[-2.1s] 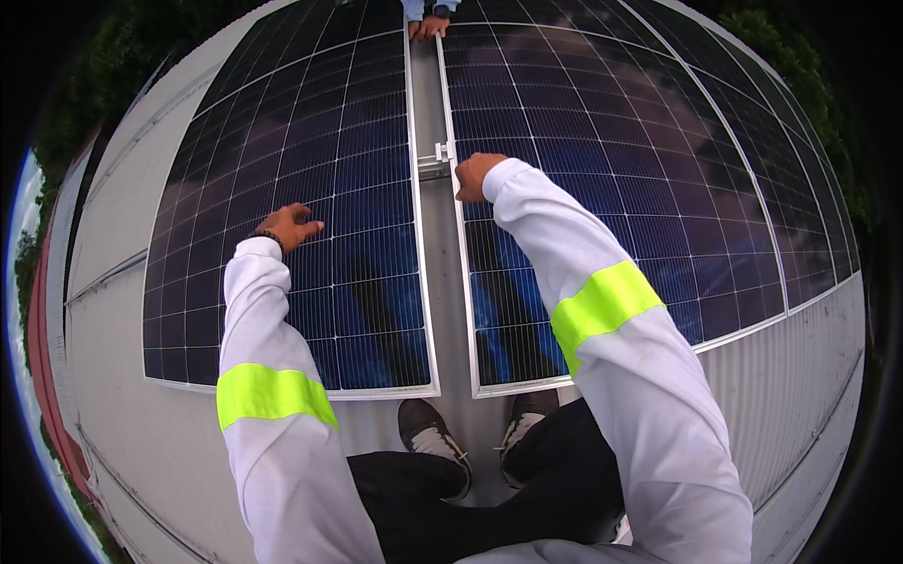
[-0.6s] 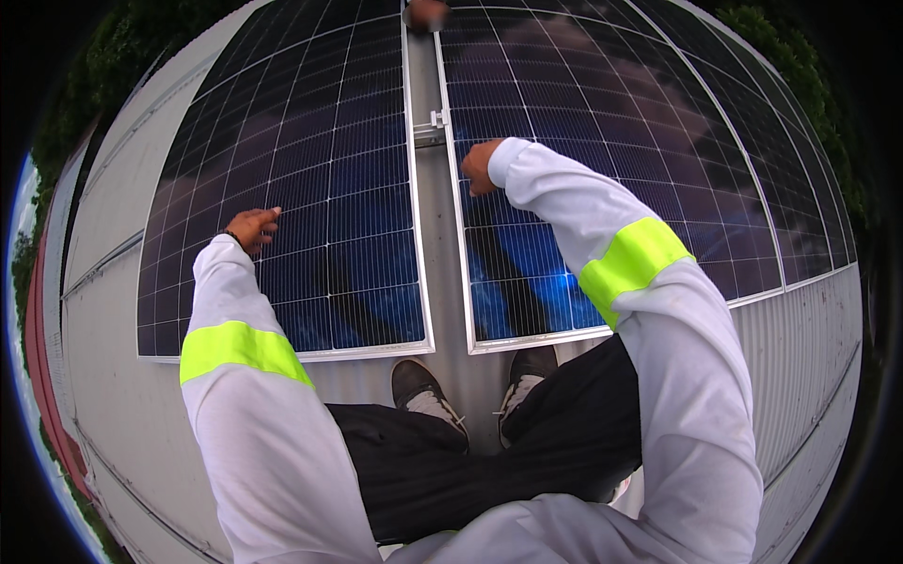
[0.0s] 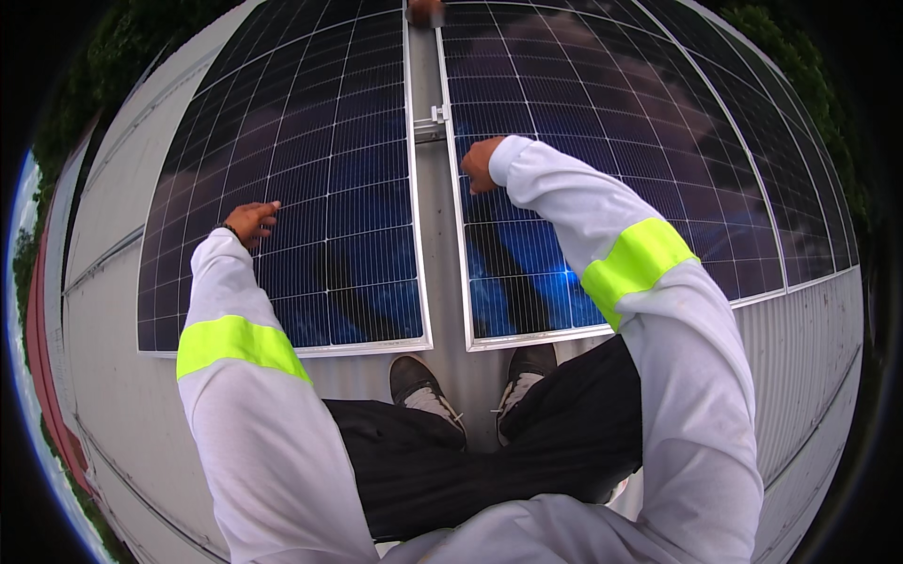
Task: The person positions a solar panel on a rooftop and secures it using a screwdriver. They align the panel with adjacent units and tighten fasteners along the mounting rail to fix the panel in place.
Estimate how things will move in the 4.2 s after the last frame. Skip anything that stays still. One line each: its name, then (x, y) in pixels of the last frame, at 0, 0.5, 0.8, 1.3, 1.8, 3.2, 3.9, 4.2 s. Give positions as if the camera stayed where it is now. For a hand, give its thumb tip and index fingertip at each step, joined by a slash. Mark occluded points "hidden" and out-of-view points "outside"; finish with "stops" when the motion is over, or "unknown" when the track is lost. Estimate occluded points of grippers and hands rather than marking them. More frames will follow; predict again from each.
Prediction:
right hand: (474, 192)/(478, 174) (472, 195)/(474, 177) (473, 197)/(473, 178) (472, 198)/(473, 179) (473, 199)/(475, 180) stops

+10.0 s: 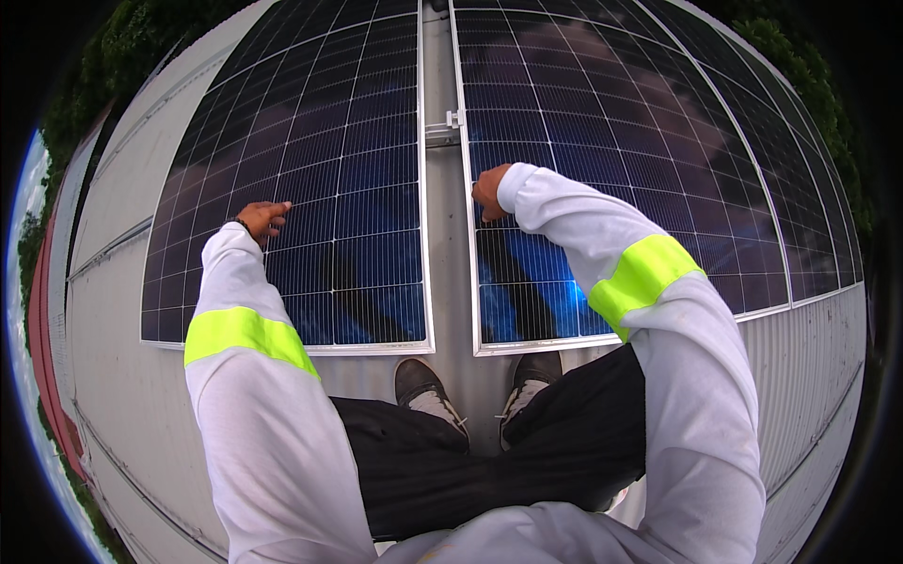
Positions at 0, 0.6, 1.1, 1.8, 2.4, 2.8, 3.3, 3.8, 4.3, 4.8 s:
left hand: (291, 203)/(279, 208) (290, 203)/(279, 207) (290, 203)/(279, 208) (291, 204)/(280, 209) (290, 205)/(280, 210) (225, 239)/(222, 245) (257, 374)/(251, 376) (248, 348)/(263, 342) stops
right hand: (488, 220)/(490, 202) (486, 220)/(489, 201) (487, 220)/(490, 202) (486, 221)/(490, 203) (487, 221)/(488, 205) (472, 212)/(477, 197) (475, 146)/(473, 129) (461, 128)/(460, 112) stops

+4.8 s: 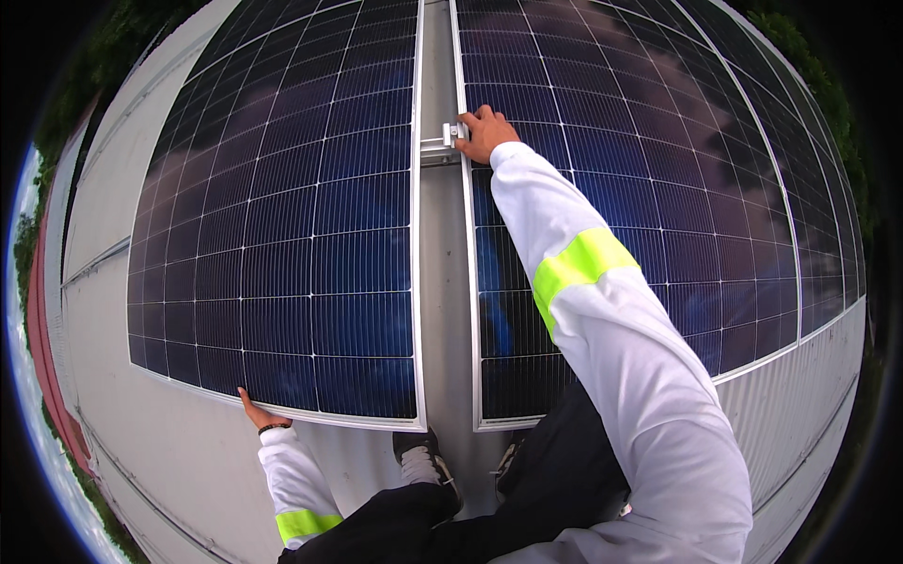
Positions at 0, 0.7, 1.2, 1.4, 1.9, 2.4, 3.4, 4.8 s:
dark blue solar panel with silver frame: (289, 172) (306, 169) (296, 274) (293, 291) (296, 266) (296, 266) (281, 215) (303, 256)
left hand: (238, 386)/(255, 376) (247, 393)/(264, 383) (247, 392)/(260, 383) (259, 393)/(273, 381) (266, 464)/(278, 437) (258, 439)/(271, 409) (268, 391)/(279, 375) (278, 391)/(287, 373)
right hand: (456, 142)/(462, 117) (447, 136)/(454, 111) (461, 123)/(468, 106) (464, 128)/(469, 104) (491, 147)/(496, 116) (451, 176)/(452, 138) (429, 255)/(423, 213) (433, 276)/(427, 225)

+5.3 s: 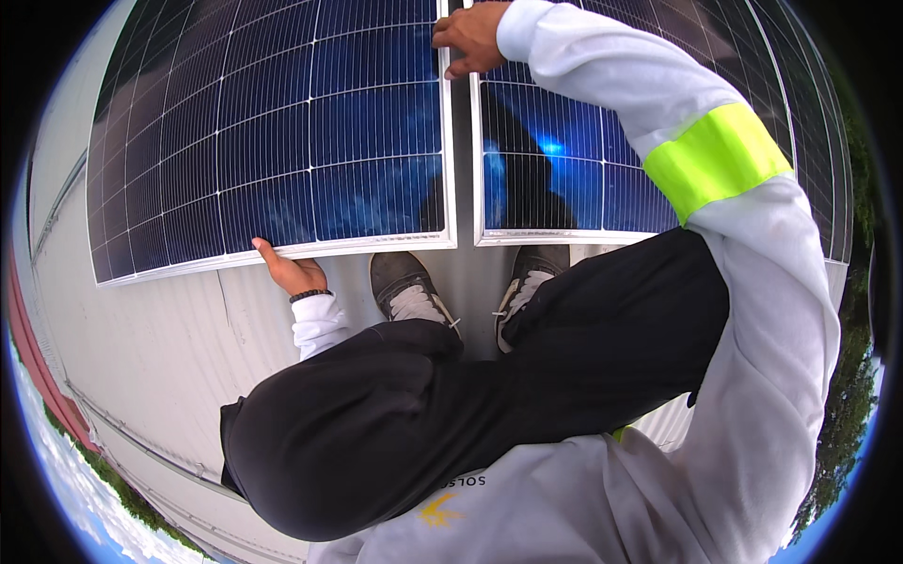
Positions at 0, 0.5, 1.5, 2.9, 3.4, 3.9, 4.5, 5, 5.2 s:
dark blue solar panel with silver frame: (279, 73) (278, 21) (279, 78) (286, 20) stops
red-handled hex screwdriver: hidden (656, 383) (650, 418) outside outside outside stops
left hand: (254, 242)/(265, 229) (257, 197)/(266, 197) (255, 243)/(270, 246) (472, 46)/(445, 20) (474, 50)/(468, 24) (475, 51)/(474, 25) stops
right hand: (445, 69)/(439, 32) (717, 319)/(709, 313) (648, 422)/(646, 417) outside outside outside outside outside outside

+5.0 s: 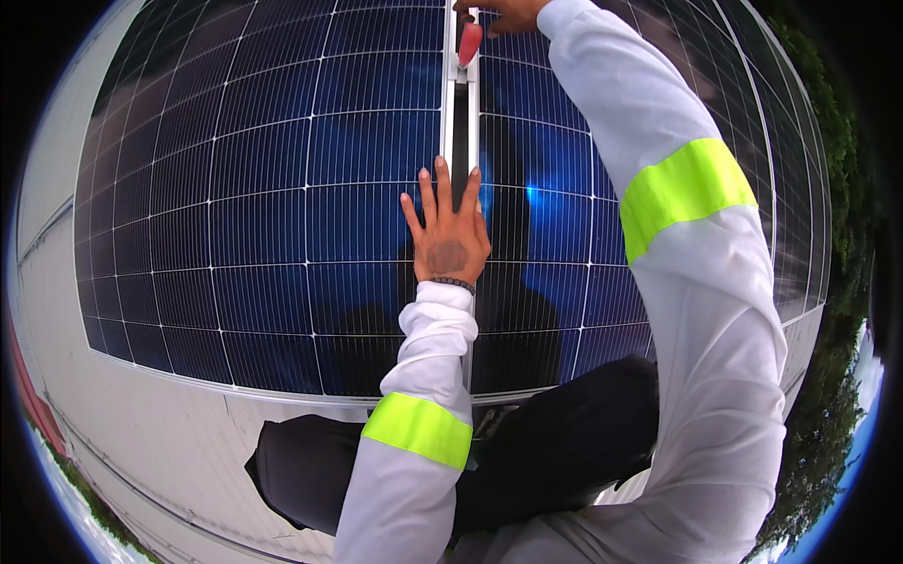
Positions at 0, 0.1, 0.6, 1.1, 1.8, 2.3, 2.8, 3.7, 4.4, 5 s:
red-handled hex screwdriver: (470, 34) (473, 36) (476, 33) (474, 32) (492, 36) (483, 55) (452, 47) (452, 36) (469, 42) (495, 31)
right hand: (490, 27)/(457, 7) (484, 18)/(456, 2) (487, 29)/(462, 0) (479, 12)/outside (528, 30)/(536, 28) (510, 99)/(519, 125) (375, 47)/(363, 65) (406, 14)/(358, 24) (474, 39)/(445, 44) (476, 49)/(491, 40)

